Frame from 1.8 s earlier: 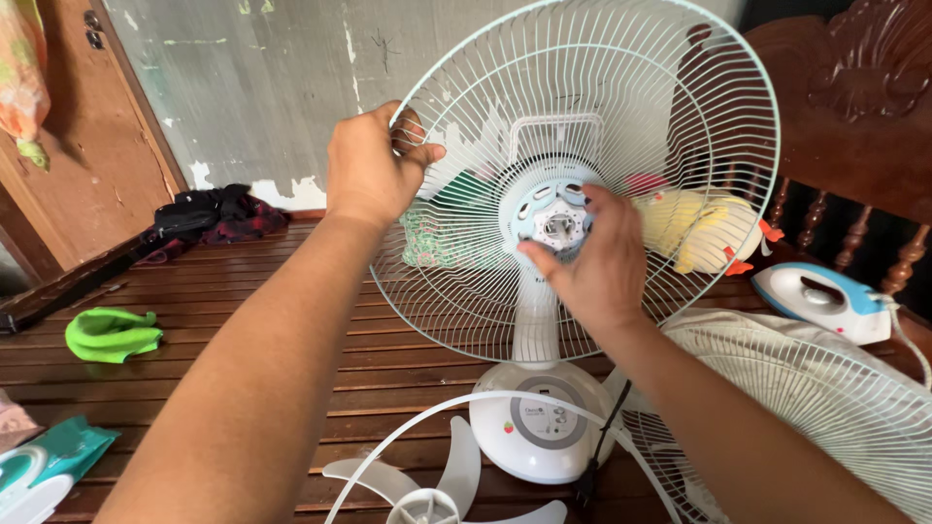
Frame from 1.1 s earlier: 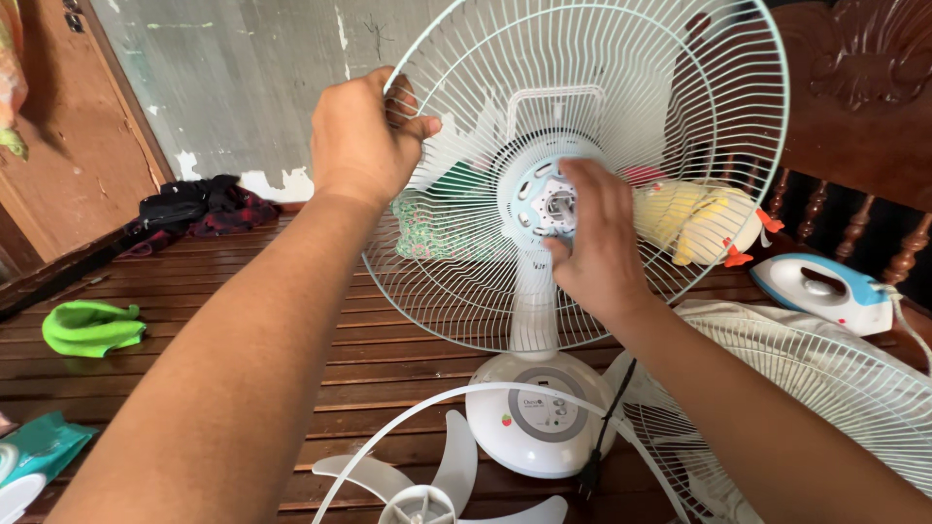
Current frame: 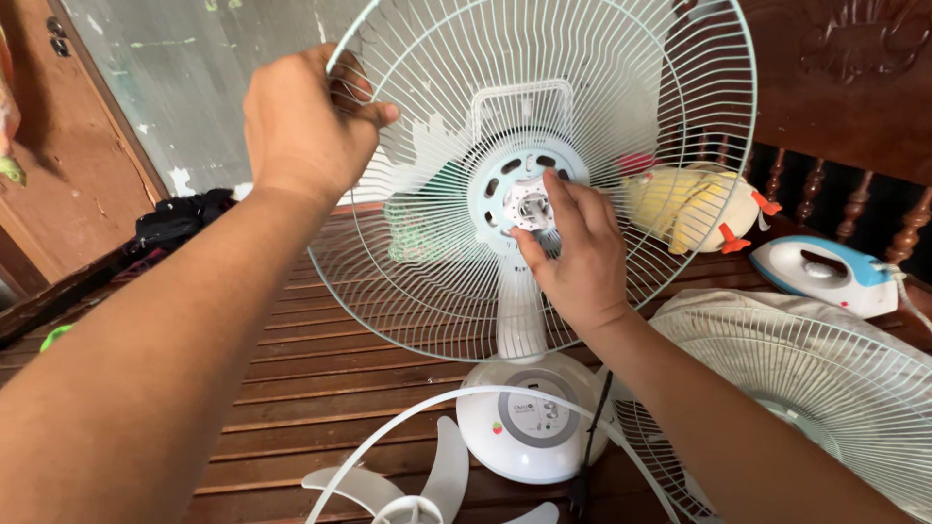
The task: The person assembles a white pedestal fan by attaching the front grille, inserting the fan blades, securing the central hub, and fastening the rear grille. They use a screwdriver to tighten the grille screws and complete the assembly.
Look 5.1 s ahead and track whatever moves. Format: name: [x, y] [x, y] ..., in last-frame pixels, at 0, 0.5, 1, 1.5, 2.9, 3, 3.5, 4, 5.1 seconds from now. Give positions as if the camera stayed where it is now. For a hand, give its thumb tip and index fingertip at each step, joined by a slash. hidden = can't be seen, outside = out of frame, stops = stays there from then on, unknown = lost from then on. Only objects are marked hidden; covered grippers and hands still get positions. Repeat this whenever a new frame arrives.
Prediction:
left hand: [388, 114]/[354, 98] [396, 112]/[360, 97] [399, 109]/[362, 95] [409, 90]/[370, 75] [405, 104]/[368, 89] [406, 106]/[369, 91] [390, 119]/[352, 105] [391, 107]/[356, 95] [390, 116]/[352, 108]
right hand: [517, 235]/[551, 171] [511, 229]/[551, 171] [530, 234]/[542, 158] [535, 225]/[523, 178] [516, 246]/[575, 146] [508, 239]/[541, 161] [511, 227]/[541, 172] [508, 228]/[536, 170] [504, 233]/[545, 161]

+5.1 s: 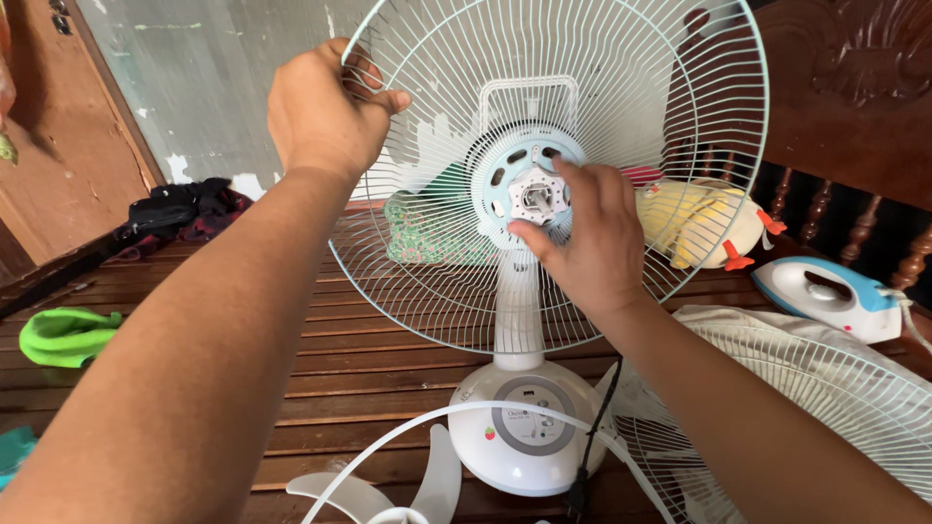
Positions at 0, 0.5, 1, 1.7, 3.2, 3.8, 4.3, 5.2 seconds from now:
right hand: [514, 231]/[560, 158] [512, 220]/[541, 155] [525, 237]/[528, 148] [505, 237]/[566, 162] [504, 235]/[569, 142] [518, 235]/[552, 176] [508, 255]/[580, 152] [519, 230]/[557, 159]

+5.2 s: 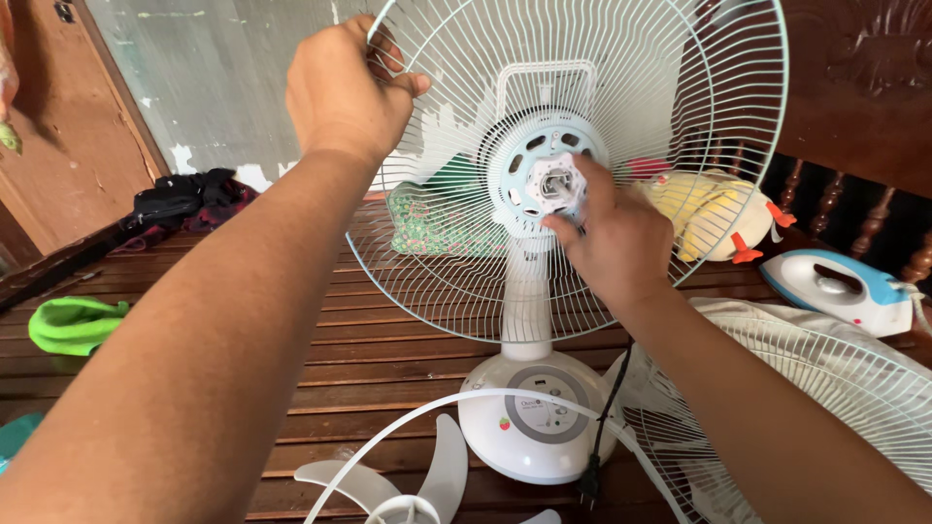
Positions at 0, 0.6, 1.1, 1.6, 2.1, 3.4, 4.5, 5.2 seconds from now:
right hand: [534, 220]/[575, 148] [556, 217]/[563, 164] [538, 224]/[591, 173] [539, 233]/[618, 133] [555, 237]/[602, 204] [546, 220]/[584, 185] [547, 214]/[543, 160] [550, 224]/[553, 152]

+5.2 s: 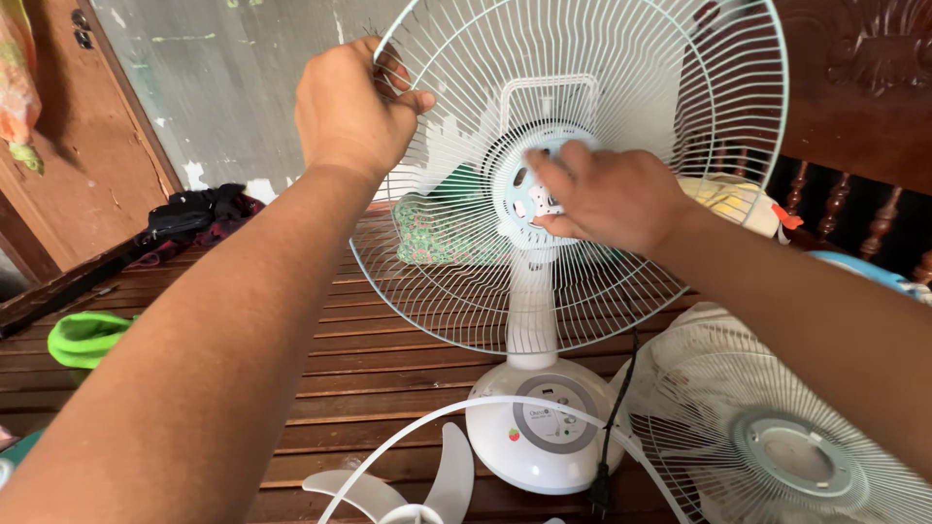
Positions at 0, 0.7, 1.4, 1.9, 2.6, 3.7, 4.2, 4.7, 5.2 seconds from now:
white plastic lock nut: [548, 198] [568, 187] [553, 192] [552, 196] [558, 199] [551, 207] [552, 207] [558, 202] [565, 201]
left hand: [423, 105]/[392, 92] [428, 98]/[393, 87] [427, 101]/[392, 88] [428, 102]/[395, 89] [430, 107]/[395, 91] [433, 130]/[411, 95] [439, 132]/[408, 102] [440, 129]/[409, 91] [441, 128]/[406, 93]
right hand: [548, 232]/[548, 161] [551, 162]/[587, 193] [561, 230]/[522, 187] [536, 228]/[545, 170] [547, 232]/[540, 186] [548, 240]/[538, 195] [532, 231]/[549, 183] [522, 210]/[566, 176] [523, 197]/[575, 179]

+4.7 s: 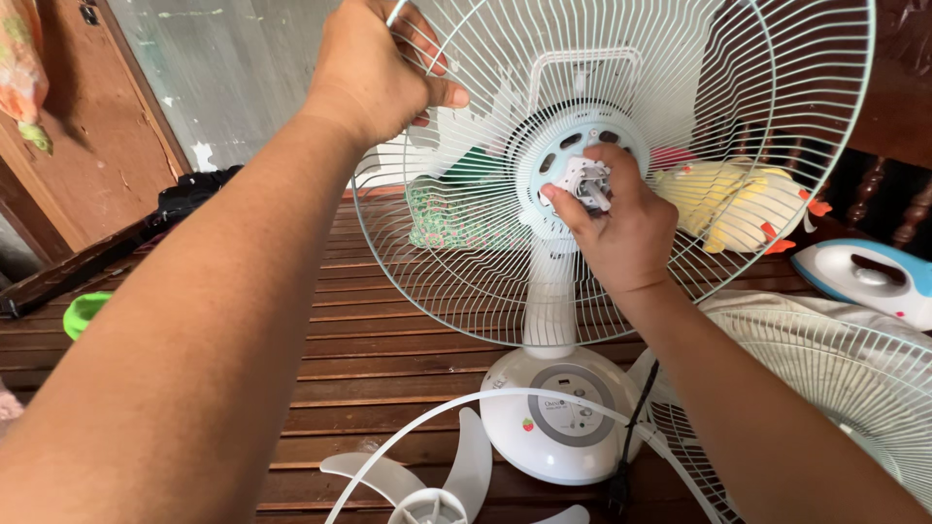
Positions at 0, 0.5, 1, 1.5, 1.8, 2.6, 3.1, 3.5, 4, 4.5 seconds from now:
white plastic lock nut: [584, 182] [592, 182] [584, 190] [576, 193] [579, 196] [581, 194] [582, 197] [586, 196] [576, 207] [576, 207]
pale blue rear fan grille: [600, 146] [602, 147] [597, 151] [598, 147] [601, 149] [602, 146] [603, 151] [603, 149] [572, 184] [572, 184]
left hand: [460, 101]/[428, 58] [461, 100]/[424, 60] [466, 83]/[401, 46] [464, 79]/[441, 52] [462, 76]/[440, 58] [475, 78]/[452, 60] [478, 78]/[459, 60] [478, 72]/[454, 70] [424, 372]/[352, 326] [401, 404]/[397, 405]
right hand: [545, 191]/[594, 154] [547, 176]/[605, 157] [548, 220]/[600, 158] [558, 225]/[570, 180] [562, 226]/[578, 173] [555, 216]/[587, 164] [554, 218]/[591, 168] [559, 220]/[586, 164] [626, 334]/[656, 254] [646, 472]/[661, 458]

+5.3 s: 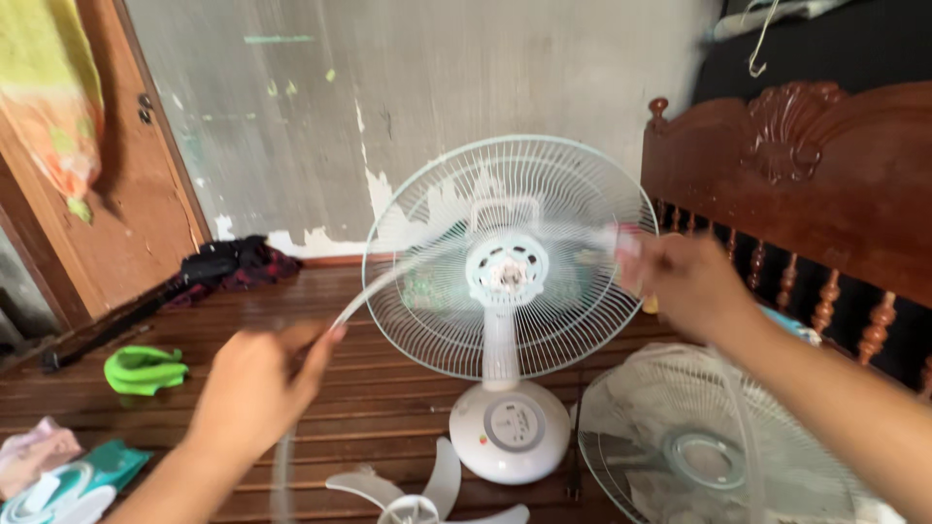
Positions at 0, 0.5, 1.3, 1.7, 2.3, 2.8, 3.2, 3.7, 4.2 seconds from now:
thin white plastic rim ring: [517, 230] [511, 134] [510, 132] [513, 133] [517, 131] [501, 130] [494, 141] stops
white five-blade fan propeller: [409, 512] [409, 512] [409, 512] [409, 512] [409, 512] [409, 512] [409, 512] outside [456, 449]
left hand: [333, 341]/[327, 334] [363, 255]/[362, 236] [370, 259]/[358, 255] [373, 265]/[360, 269] [370, 281]/[354, 289] [385, 291]/[361, 291] [414, 489]/[371, 431] outside [453, 421]/[462, 419]
right hand: [624, 255]/[624, 274] [579, 141]/[577, 129] [563, 144]/[570, 124] [582, 153]/[583, 133] [574, 150]/[571, 134] [569, 152]/[573, 139] [530, 273]/[505, 260] [498, 386]/[484, 370] [502, 459]/[481, 422]

